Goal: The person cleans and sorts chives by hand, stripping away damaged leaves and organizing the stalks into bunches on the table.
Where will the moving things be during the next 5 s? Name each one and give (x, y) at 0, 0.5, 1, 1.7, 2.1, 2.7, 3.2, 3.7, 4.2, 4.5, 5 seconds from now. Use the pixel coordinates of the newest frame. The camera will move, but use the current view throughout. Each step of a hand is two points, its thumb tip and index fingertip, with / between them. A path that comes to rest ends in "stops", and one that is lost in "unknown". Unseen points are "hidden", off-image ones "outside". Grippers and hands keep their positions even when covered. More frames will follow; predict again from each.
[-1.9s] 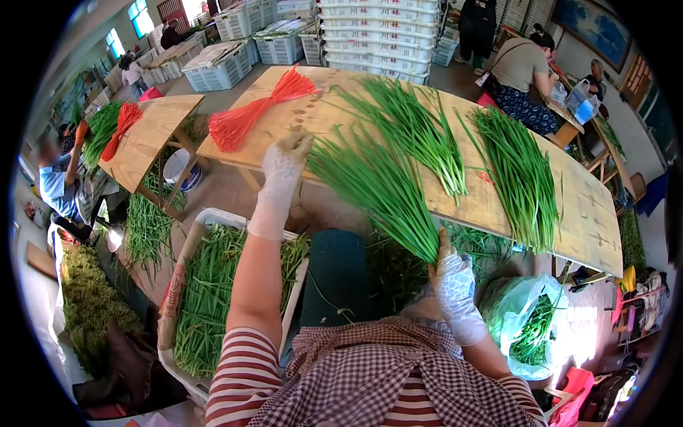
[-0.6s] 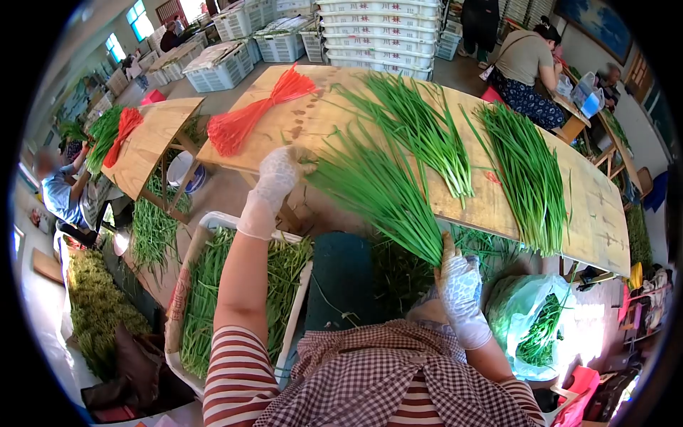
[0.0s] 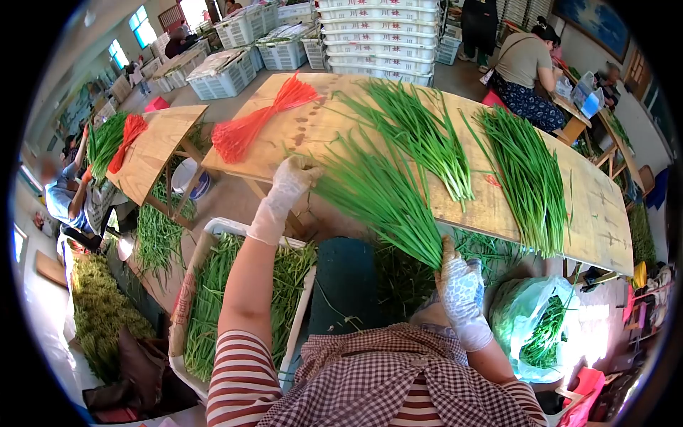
bunch of green chives: (388, 199) (392, 205) (388, 204) (386, 203) (384, 205) (382, 205) (388, 207) (393, 201) (387, 209) (379, 201) (396, 228)
left hand: (317, 166)/(310, 171) (369, 155)/(361, 152) (356, 137)/(350, 139) (305, 135)/(303, 131) (314, 177)/(311, 174) (224, 136)/(228, 136) (372, 212)/(370, 220) (316, 247)/(344, 252) (402, 257)/(410, 263) (395, 258)/(405, 260) (325, 238)/(324, 226)
right hand: (444, 275)/(453, 238) (441, 273)/(452, 239) (435, 271)/(447, 239) (433, 273)/(445, 241) (438, 271)/(447, 241) (440, 269)/(445, 241) (436, 268)/(441, 242) (424, 258)/(437, 237) (409, 253)/(418, 241) (402, 262)/(407, 250) (436, 291)/(443, 271)

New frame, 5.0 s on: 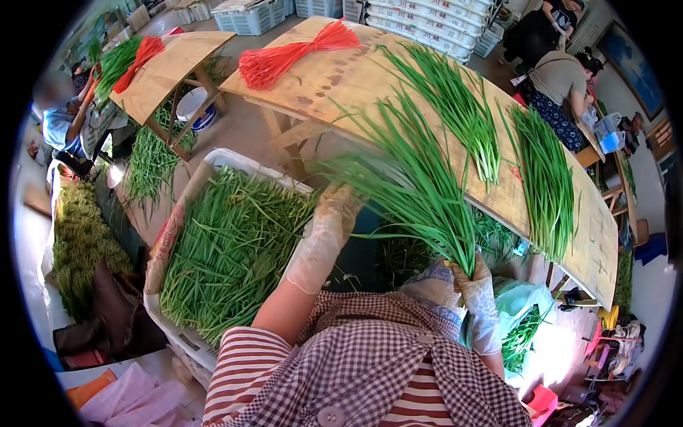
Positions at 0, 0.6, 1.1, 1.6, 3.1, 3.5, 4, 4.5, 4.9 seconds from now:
bunch of green chives: (422, 192) (425, 194) (427, 215) (427, 208) (420, 202) (453, 198) (498, 138) (549, 163) (537, 166)
left hand: (349, 185)/(350, 172) (329, 180)/(333, 164) (322, 181)/(314, 164) (412, 153)/(405, 147) (401, 150)/(398, 144) (440, 292)/(437, 272) (579, 139)/(568, 113) (563, 197)/(566, 189) (568, 203)/(573, 180)
right hand: (450, 265)/(458, 247) (454, 270)/(461, 252) (471, 288)/(481, 257) (473, 283)/(484, 251) (476, 276)/(482, 244) (498, 261)/(516, 227) (542, 266)/(573, 232) (561, 215)/(572, 205) (570, 222)/(563, 231)

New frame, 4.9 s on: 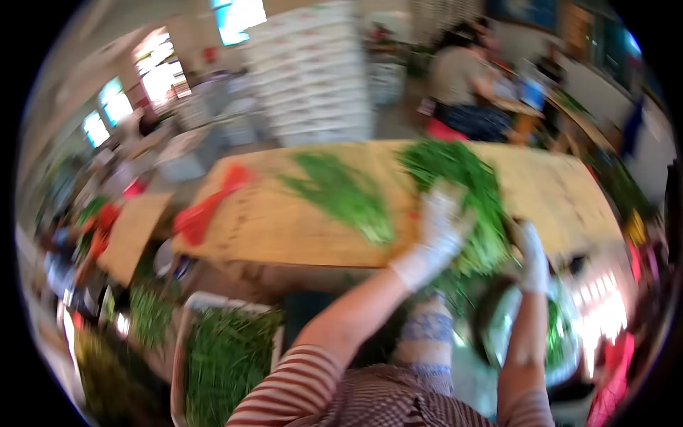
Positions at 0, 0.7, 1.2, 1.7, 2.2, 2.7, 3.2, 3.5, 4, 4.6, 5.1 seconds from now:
loose bunch of green chives: (344, 194) (344, 194) (344, 194) (344, 194) (344, 194) (344, 194) (344, 194) (344, 194) (344, 194) (344, 194) (322, 237)
left hand: (470, 213)/(463, 189) (489, 235)/(493, 213) (488, 234)/(491, 219) (487, 233)/(490, 218) (486, 233)/(490, 219) (486, 234)/(490, 224) (488, 230)/(493, 220) (474, 250)/(478, 228) (331, 273)/(328, 259) (311, 275)/(313, 268) (327, 261)/(334, 259)
right hand: (507, 217)/(507, 229) (490, 223)/(484, 214) (489, 235)/(490, 217) (489, 237)/(490, 218) (489, 241)/(490, 221) (529, 266)/(530, 255) (500, 254)/(501, 250) (519, 241)/(522, 233) (350, 238)/(371, 215) (366, 234)/(371, 236) (332, 269)/(341, 266)

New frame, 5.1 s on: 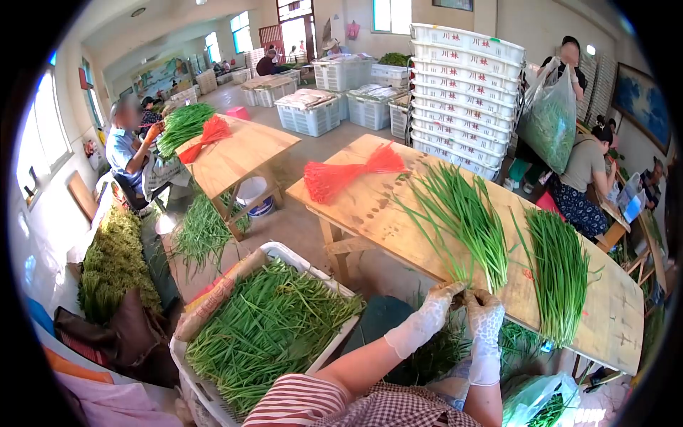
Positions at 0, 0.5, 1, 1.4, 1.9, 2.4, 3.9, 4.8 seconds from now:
loose bunch of green chives: (448, 256) (451, 259) (439, 252) (436, 262) (436, 276) (421, 251) (440, 256) (432, 247)
left hand: (463, 284)/(467, 284) (465, 288)/(468, 287) (451, 273)/(455, 272) (445, 290)/(448, 294) (445, 297)/(446, 298) (451, 272)/(456, 275) (456, 279)/(463, 281) (458, 266)/(459, 273)
right hand: (467, 293)/(472, 293) (472, 300)/(476, 302) (470, 331)/(465, 335) (450, 309)/(449, 310) (445, 307)/(444, 308) (505, 298)/(513, 295) (460, 290)/(458, 290) (489, 290)/(499, 293)

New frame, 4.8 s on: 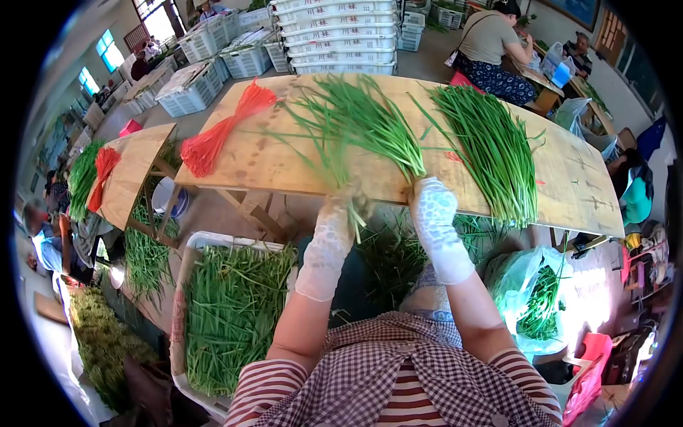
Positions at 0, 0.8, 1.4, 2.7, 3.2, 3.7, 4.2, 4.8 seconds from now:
loose bunch of green chives: (333, 165) (333, 173) (342, 182) (335, 178) (324, 169) (317, 165) (334, 176) (325, 166)
left hand: (352, 178)/(356, 185) (351, 191)/(357, 192) (371, 201)/(376, 204) (368, 193)/(371, 196) (361, 182)/(362, 194) (354, 175)/(362, 180) (364, 193)/(369, 198) (355, 185)/(359, 184)
right hand: (411, 189)/(424, 189) (390, 262)/(390, 259) (380, 218)/(385, 215) (388, 214)/(392, 211) (415, 181)/(420, 176) (413, 167)/(421, 169) (391, 209)/(385, 212) (427, 168)/(433, 169)

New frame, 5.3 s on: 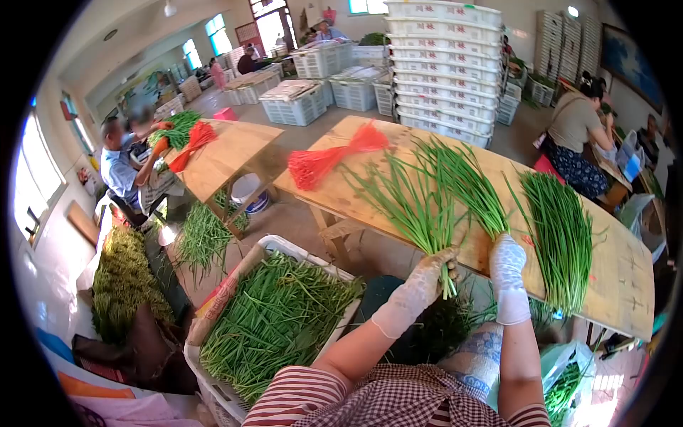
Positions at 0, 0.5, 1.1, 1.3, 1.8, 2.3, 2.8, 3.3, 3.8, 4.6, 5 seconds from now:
loose bunch of green chives: (425, 216) (429, 222) (423, 210) (427, 194) (431, 196) (427, 201) (422, 219) (436, 221) (431, 232) (415, 218) (423, 231)
left hand: (452, 250)/(454, 251) (466, 254)/(467, 254) (454, 232)/(456, 232) (442, 202)/(453, 204) (436, 219)/(440, 220) (451, 219)/(461, 219) (443, 241)/(448, 242) (453, 246)/(454, 247) (456, 260)/(456, 259) (451, 247)/(443, 238) (450, 264)/(443, 255)
right hand: (496, 241)/(497, 243) (465, 266)/(464, 264) (477, 284)/(473, 289) (474, 337)/(471, 334) (466, 278)/(478, 278) (477, 267)/(488, 260) (500, 258)/(503, 259) (510, 270)/(514, 269) (468, 284)/(475, 281) (467, 297)/(466, 296) (456, 288)/(453, 290)

